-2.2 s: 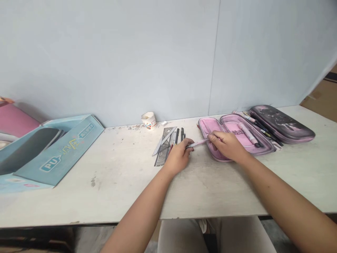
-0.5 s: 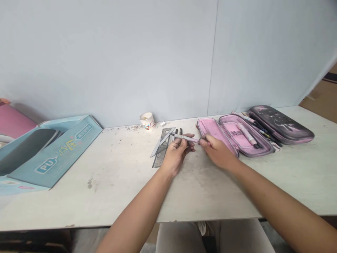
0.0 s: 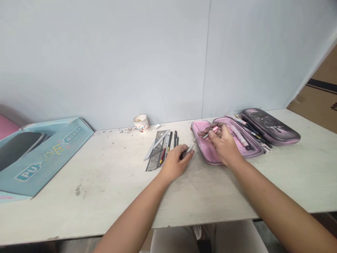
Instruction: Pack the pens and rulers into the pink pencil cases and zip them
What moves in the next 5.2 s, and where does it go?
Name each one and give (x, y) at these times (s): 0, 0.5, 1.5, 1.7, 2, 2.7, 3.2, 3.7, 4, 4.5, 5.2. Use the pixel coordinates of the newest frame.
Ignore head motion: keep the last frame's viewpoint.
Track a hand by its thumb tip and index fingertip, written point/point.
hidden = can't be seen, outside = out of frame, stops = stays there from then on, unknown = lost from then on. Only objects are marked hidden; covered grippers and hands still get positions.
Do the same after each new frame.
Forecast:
pink and white pen: (210, 133) (197, 144) (252, 124) (248, 126) (243, 130) (234, 137) stops
short dark lead tube: hidden (177, 140) (177, 140) (177, 140) (177, 140) (177, 142) (174, 144) (236, 134) hidden hidden hidden
red pencil: (160, 158) (160, 158) (160, 158) (160, 158) (160, 158) (160, 158) (160, 158) (160, 158) (160, 158) (160, 158) (166, 152)
left hand: (193, 152)/(185, 159) (197, 155)/(196, 162) (249, 146)/(244, 137) (249, 148)/(243, 141) (239, 150)/(236, 144) (169, 147)/(172, 144) (175, 142)/(177, 145) (227, 149)/(228, 139) (252, 154)/(246, 144) (197, 148)/(198, 141) (166, 149)/(169, 143)
right hand: (208, 131)/(212, 129) (197, 144)/(195, 143) (250, 122)/(249, 124) (239, 129)/(242, 130) (235, 135)/(241, 133) (176, 143)/(181, 140) (176, 150)/(179, 145) (234, 139)/(236, 138) (249, 139)/(253, 139) (246, 142)/(248, 141) (188, 132)/(190, 133)

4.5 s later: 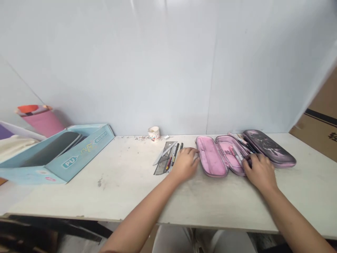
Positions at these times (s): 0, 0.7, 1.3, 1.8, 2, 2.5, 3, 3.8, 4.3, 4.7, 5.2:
red pencil: (167, 164) (173, 160) (178, 156) (201, 151) (200, 151) (203, 150) (201, 156) (198, 155) (199, 159) (193, 154) (196, 156)
small white pencil sharpener: (167, 137) (167, 137) (167, 137) (174, 141) (178, 143) (189, 148) (196, 155) (190, 154) (192, 158) (185, 154) (184, 153)
left hand: (199, 159)/(200, 153) (173, 157)/(176, 152) (173, 154)/(175, 156) (171, 136)/(170, 134) (169, 137)/(170, 134) (190, 142)/(193, 144) (200, 155)/(201, 156) (195, 156)/(193, 159) (196, 159)/(195, 160) (189, 153)/(189, 156) (188, 152)/(188, 154)
right hand: (244, 159)/(247, 159) (193, 144)/(195, 145) (178, 158)/(178, 158) (203, 154)/(203, 154) (202, 153)/(202, 153) (205, 152)/(204, 152) (203, 157)/(202, 157) (201, 159)/(202, 164) (196, 157)/(202, 166) (196, 157)/(196, 159) (195, 156)/(195, 158)

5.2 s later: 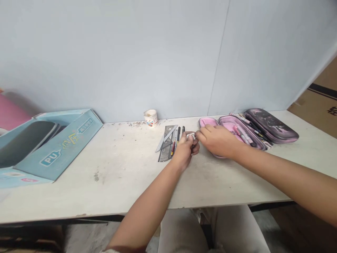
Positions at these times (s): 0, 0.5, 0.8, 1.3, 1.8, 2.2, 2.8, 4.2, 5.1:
red pencil: (203, 139) (207, 142) (198, 137) (205, 136) (202, 133) (204, 131) hidden hidden hidden
small white pencil sharpener: (191, 136) (199, 140) (191, 137) (187, 133) (189, 133) (191, 134) (198, 137) (125, 138) (129, 133)
small paper cup: (151, 117) (151, 117) (151, 117) (151, 117) (151, 117) (151, 117) (151, 117) (137, 138) (150, 123)
left hand: (196, 134)/(196, 137) (205, 140)/(202, 141) (196, 135)/(195, 135) (192, 134)/(191, 133) (193, 133)/(192, 133) (196, 134)/(194, 134) (204, 139)/(200, 138) (119, 140)/(123, 135) (131, 135)/(137, 131)
right hand: (203, 139)/(202, 141) (204, 138)/(209, 147) (206, 140)/(203, 141) (208, 133)/(205, 137) (208, 139)/(198, 130) (210, 135)/(203, 126) (233, 127)/(236, 126) (135, 143)/(138, 141) (155, 125)/(152, 120)

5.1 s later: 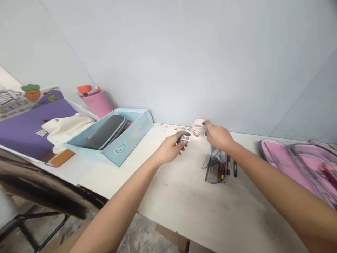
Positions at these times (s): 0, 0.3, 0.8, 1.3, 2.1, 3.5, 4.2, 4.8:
red and yellow pencil: (224, 170) (224, 170) hidden hidden (225, 162) outside outside outside
small white pencil sharpener: (185, 138) (238, 132) (324, 136) (316, 147) stops
black pen: (235, 167) (235, 167) (235, 167) (235, 167) (235, 167) (235, 167) (235, 167) (254, 161)
left hand: (189, 142)/(192, 137) (242, 135)/(244, 129) (323, 138)/(318, 133) (310, 125)/(307, 122) (224, 171)/(223, 173) outside (237, 167)/(238, 163) (241, 156)/(255, 145)
right hand: (207, 133)/(203, 126) (244, 138)/(241, 132) (334, 140)/(326, 134) (327, 128)/(319, 125) (224, 171)/(228, 168) outside (246, 163)/(245, 159) (259, 164)/(259, 162)

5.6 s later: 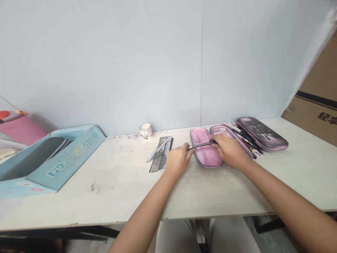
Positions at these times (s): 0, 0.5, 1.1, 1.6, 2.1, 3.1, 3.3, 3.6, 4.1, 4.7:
black pen: (201, 145) (193, 146) (199, 150) (199, 150) (223, 137) (231, 148) (231, 148) hidden hidden hidden
black pen with yellow band: (171, 144) (171, 144) (171, 144) (171, 144) (171, 144) (188, 137) (207, 134) (231, 127) (227, 147) (227, 147)
left hand: (195, 150)/(191, 151) (191, 152)/(193, 147) (189, 155)/(193, 153) (193, 152)/(197, 148) (226, 152)/(225, 146) (186, 146)/(187, 150) (204, 145)/(206, 148) (228, 142)/(228, 140) (225, 145)/(224, 142) (162, 147)/(155, 147)
right hand: (214, 144)/(211, 144) (204, 149)/(200, 148) (211, 148)/(206, 146) (203, 149)/(203, 149) (230, 139)/(228, 139) (207, 146)/(207, 146) (207, 141)/(206, 143) (232, 132)/(233, 133) (235, 136)/(238, 135) (184, 142)/(184, 141)

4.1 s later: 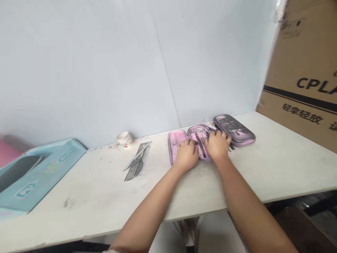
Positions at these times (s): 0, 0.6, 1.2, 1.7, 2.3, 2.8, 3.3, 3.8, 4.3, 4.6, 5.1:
gray transparent set square: (137, 156) (140, 154) (140, 154) (154, 139) (177, 149) (176, 151) (176, 151) (176, 151) (176, 151) hidden hidden
gray transparent set square: (136, 165) (136, 165) (136, 165) (136, 165) (136, 165) (136, 165) (136, 165) (133, 159) (153, 148) (177, 144) (178, 149)
left hand: (197, 147)/(198, 144) (140, 156)/(135, 156) (138, 158)/(136, 157) (156, 152)/(158, 147) (176, 159)/(178, 153) (131, 162)/(131, 161) (137, 163)/(134, 166) (136, 161)/(139, 163) (154, 160)/(158, 155) (176, 152)/(176, 145) (154, 157)/(156, 152)
right hand: (207, 137)/(212, 135) (158, 149)/(160, 147) (142, 157)/(143, 154) (156, 144)/(156, 135) (184, 151)/(183, 144) (153, 164)/(151, 159) (139, 171)/(142, 166) (137, 167)/(137, 162) (161, 155)/(156, 146) (180, 149)/(179, 141) (181, 153)/(180, 149)

